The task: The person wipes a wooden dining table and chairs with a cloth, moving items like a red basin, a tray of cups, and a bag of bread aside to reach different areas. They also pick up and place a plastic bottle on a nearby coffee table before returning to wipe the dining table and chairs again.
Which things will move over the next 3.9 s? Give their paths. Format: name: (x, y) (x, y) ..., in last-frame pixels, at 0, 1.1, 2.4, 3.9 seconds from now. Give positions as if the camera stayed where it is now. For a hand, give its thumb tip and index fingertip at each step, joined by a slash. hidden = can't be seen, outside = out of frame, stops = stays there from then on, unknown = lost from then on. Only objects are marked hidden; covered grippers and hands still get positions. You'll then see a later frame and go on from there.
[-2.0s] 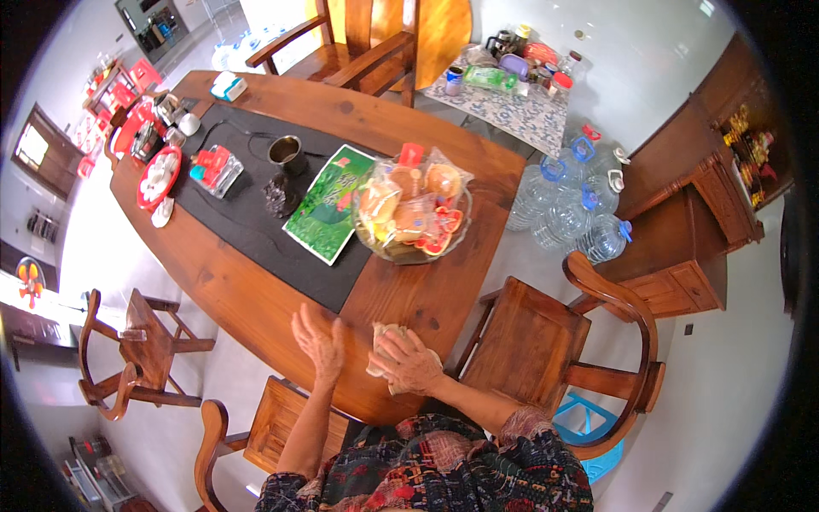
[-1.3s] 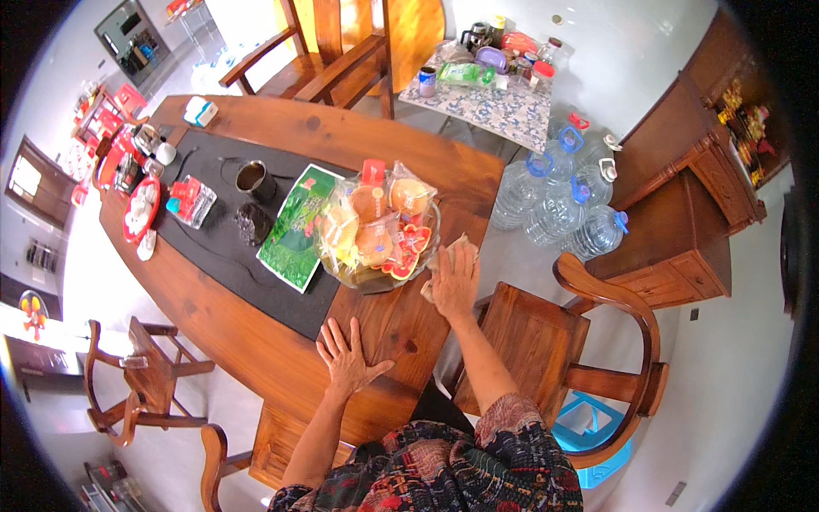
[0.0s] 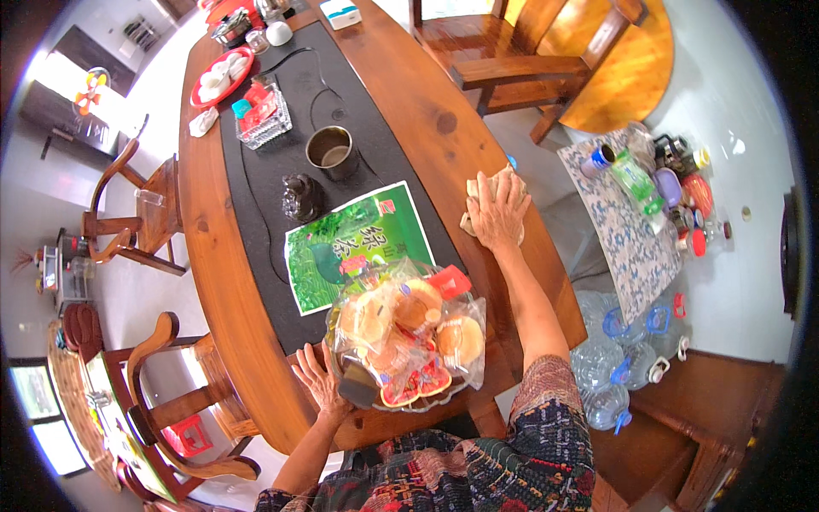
beige wiping cloth: (491, 209) (512, 345) (549, 334) (242, 346)
left hand: (347, 365)/(324, 343) (346, 359)/(319, 336) (330, 354)/(309, 332) (255, 403)/(278, 394)
right hand: (472, 202)/(483, 175) (490, 359)/(492, 336) (544, 328)/(574, 331) (235, 357)/(228, 348)

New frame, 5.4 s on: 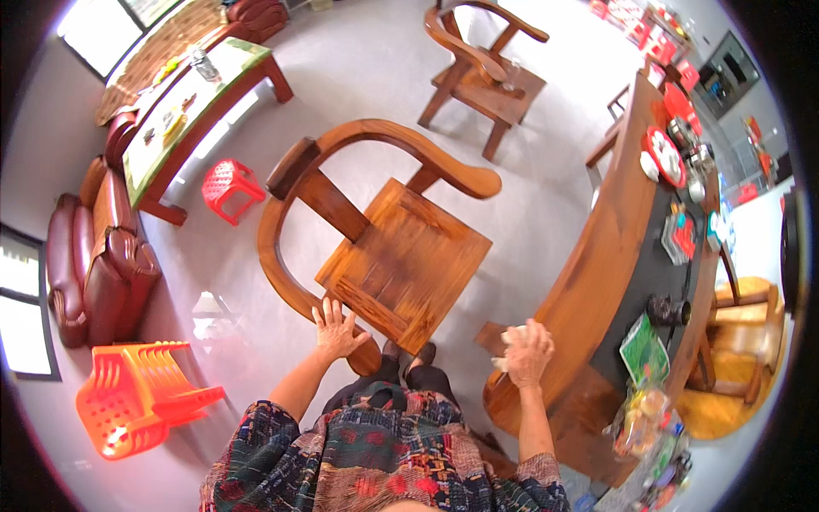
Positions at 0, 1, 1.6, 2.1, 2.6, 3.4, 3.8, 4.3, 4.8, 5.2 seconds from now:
beige wiping cloth: (520, 349) (492, 390) (302, 262) (346, 313) (375, 342) (389, 367) (281, 234) (284, 214) (280, 217) (284, 226)
left hand: (370, 332)/(353, 309) (318, 290)/(298, 260) (292, 247)/(294, 253) (319, 269)/(284, 255) (295, 270)/(273, 254) (291, 260)/(277, 250) (275, 214)/(299, 228) (267, 215)/(292, 227) (276, 220)/(290, 234) (282, 190)/(295, 198)
right hand: (510, 345)/(514, 330) (484, 393)/(498, 377) (294, 271)/(301, 251) (334, 329)/(340, 306) (366, 340)/(382, 331) (379, 360)/(391, 362) (274, 253)/(279, 236) (270, 225)/(275, 204) (276, 219)/(278, 204) (278, 238)/(284, 230)

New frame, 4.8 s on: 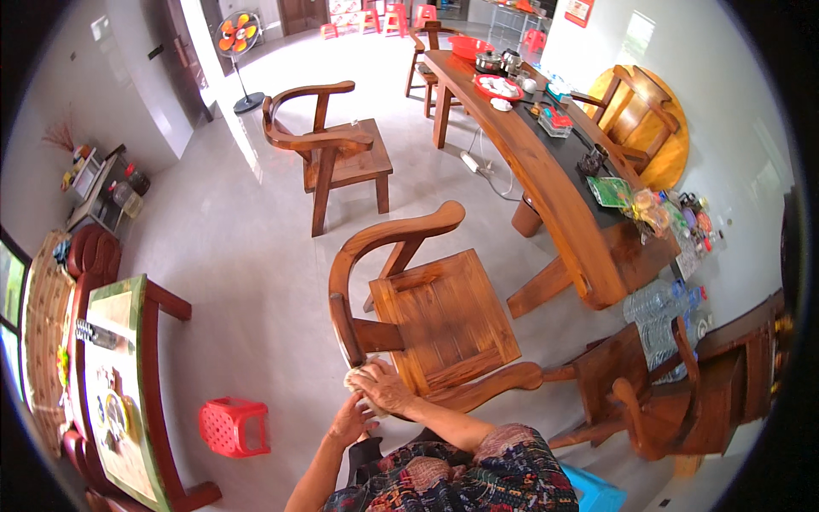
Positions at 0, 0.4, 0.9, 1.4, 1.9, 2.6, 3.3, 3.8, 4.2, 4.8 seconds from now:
beige wiping cloth: (365, 383) (378, 384) (480, 390) (535, 381) (527, 375) (392, 336) (341, 278) (410, 237) (404, 237) (448, 237)
left hand: (354, 393)/(370, 391) (332, 367)/(337, 365) (356, 329)/(325, 300) (346, 328)/(323, 303) (353, 336)/(325, 312) (304, 332)/(307, 326) (286, 289)/(289, 291) (307, 265)/(310, 268) (301, 226)/(305, 230) (328, 162)/(336, 141)
right hand: (362, 389)/(353, 377) (382, 398)/(383, 385) (487, 392)/(498, 389) (537, 381)/(545, 379) (498, 391)/(521, 373) (396, 334)/(397, 334) (340, 287)/(337, 277) (415, 233)/(425, 225) (383, 248)/(400, 238) (441, 231)/(459, 226)

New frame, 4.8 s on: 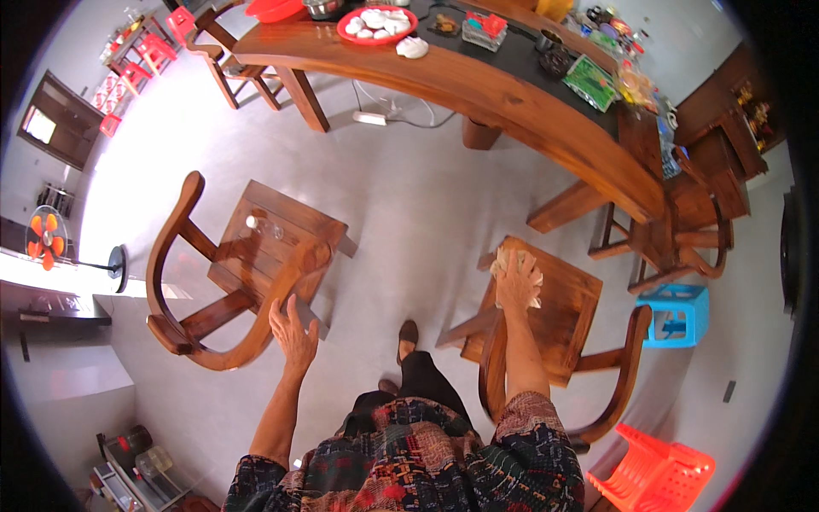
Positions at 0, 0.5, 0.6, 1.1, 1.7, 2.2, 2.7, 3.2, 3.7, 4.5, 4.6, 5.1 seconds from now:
beige wiping cloth: (516, 274) (518, 270) (518, 283) (487, 252) (449, 85) (510, 114) (459, 100) (328, 69) (290, 51) (270, 48) (279, 48) (299, 57)
crumpled white tissue: (412, 47) (412, 47) (412, 47) (412, 47) (412, 47) (416, 48) (351, 124) (294, 172) (264, 161) (242, 73) (241, 70) (230, 61)
left hand: (312, 325)/(291, 297) (314, 299)/(297, 262) (314, 295)/(297, 257) (328, 279)/(308, 254) (314, 218)/(295, 208) (418, 66)/(418, 50) (359, 130)/(348, 135) (299, 171)/(293, 181) (267, 165)/(270, 161) (247, 75)/(250, 77) (247, 72)/(250, 75) (238, 60)/(240, 61)
right hand: (502, 272)/(514, 252) (511, 276)/(527, 259) (508, 291)/(529, 274) (482, 243)/(485, 231) (440, 81)/(443, 75) (508, 115)/(504, 103) (457, 98)/(452, 87) (324, 66)/(323, 61) (286, 48)/(283, 42) (262, 58)/(259, 46) (271, 56)/(270, 46) (299, 55)/(300, 47)

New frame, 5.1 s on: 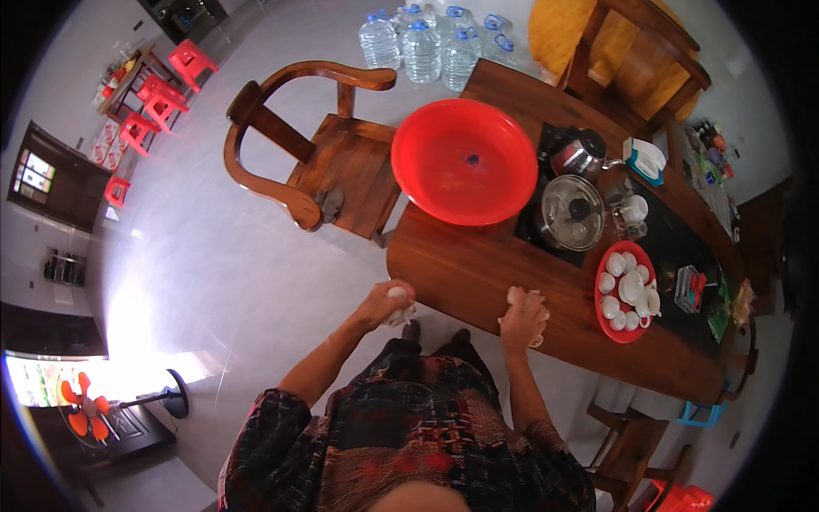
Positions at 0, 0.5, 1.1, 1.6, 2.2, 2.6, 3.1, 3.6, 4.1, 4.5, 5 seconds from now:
beige wiping cloth: (523, 316) (526, 293) (493, 303) (471, 329) (436, 389) (453, 413) (475, 498) (459, 474) (504, 482) (510, 456) (462, 492)
crumpled white tissue: (399, 307) (428, 240) (395, 239) (351, 277) (363, 279) (346, 304) (468, 387) (475, 391) hidden hidden hidden
red plastic basin: (465, 161) (461, 162) (444, 173) (431, 228) (455, 249) (457, 260) stops
clear plastic bottle with white cap: (472, 478) (472, 478) (472, 478) (472, 478) (472, 478) (472, 478) (472, 478) (471, 471) (500, 460) (487, 448) (456, 490)
left hand: (410, 301)/(410, 296) (436, 194)/(433, 231) (408, 212)/(413, 223) (374, 256)/(378, 255) (396, 263)/(396, 273) (380, 286)/(381, 283) (489, 383)/(486, 378) (484, 392)/(488, 392) (468, 445)/(499, 431) (445, 446)/(461, 434) (407, 487)/(423, 487)
right hand: (516, 304)/(519, 290) (506, 297)/(516, 270) (483, 297)/(487, 284) (461, 314)/(472, 297) (440, 392)/(446, 391) (467, 417)/(460, 420) (479, 490)/(481, 504) (467, 473)/(472, 481) (504, 482)/(515, 472) (519, 465)/(527, 450) (456, 483)/(478, 479)

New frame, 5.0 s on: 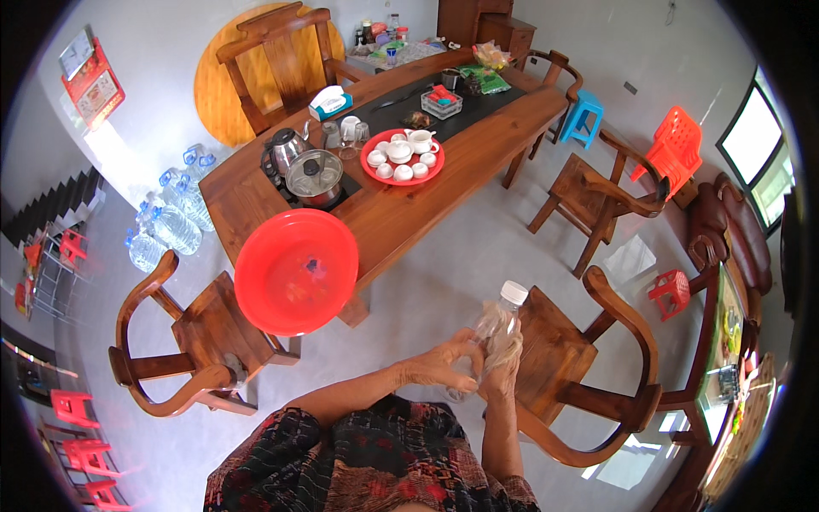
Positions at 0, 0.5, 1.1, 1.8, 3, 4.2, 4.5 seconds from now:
beige wiping cloth: (500, 337) (549, 411) (512, 438) (583, 500) (654, 490) (722, 432) (726, 431)
clear plastic bottle with white cap: (488, 338) (554, 407) (521, 424) (578, 496) (657, 485) (725, 433) (729, 433)
left hand: (469, 387)/(476, 372) (533, 452)/(540, 440) (498, 471)/(514, 452) outside/(557, 502) (645, 509)/(657, 492) (717, 448)/(720, 440) (721, 444)/(724, 437)
right hand: (483, 338)/(491, 318) (531, 408)/(542, 382) (538, 444)/(521, 416) (590, 511)/(607, 485) (646, 503)/(647, 489) (633, 502)/(631, 503) (647, 490)/(644, 492)

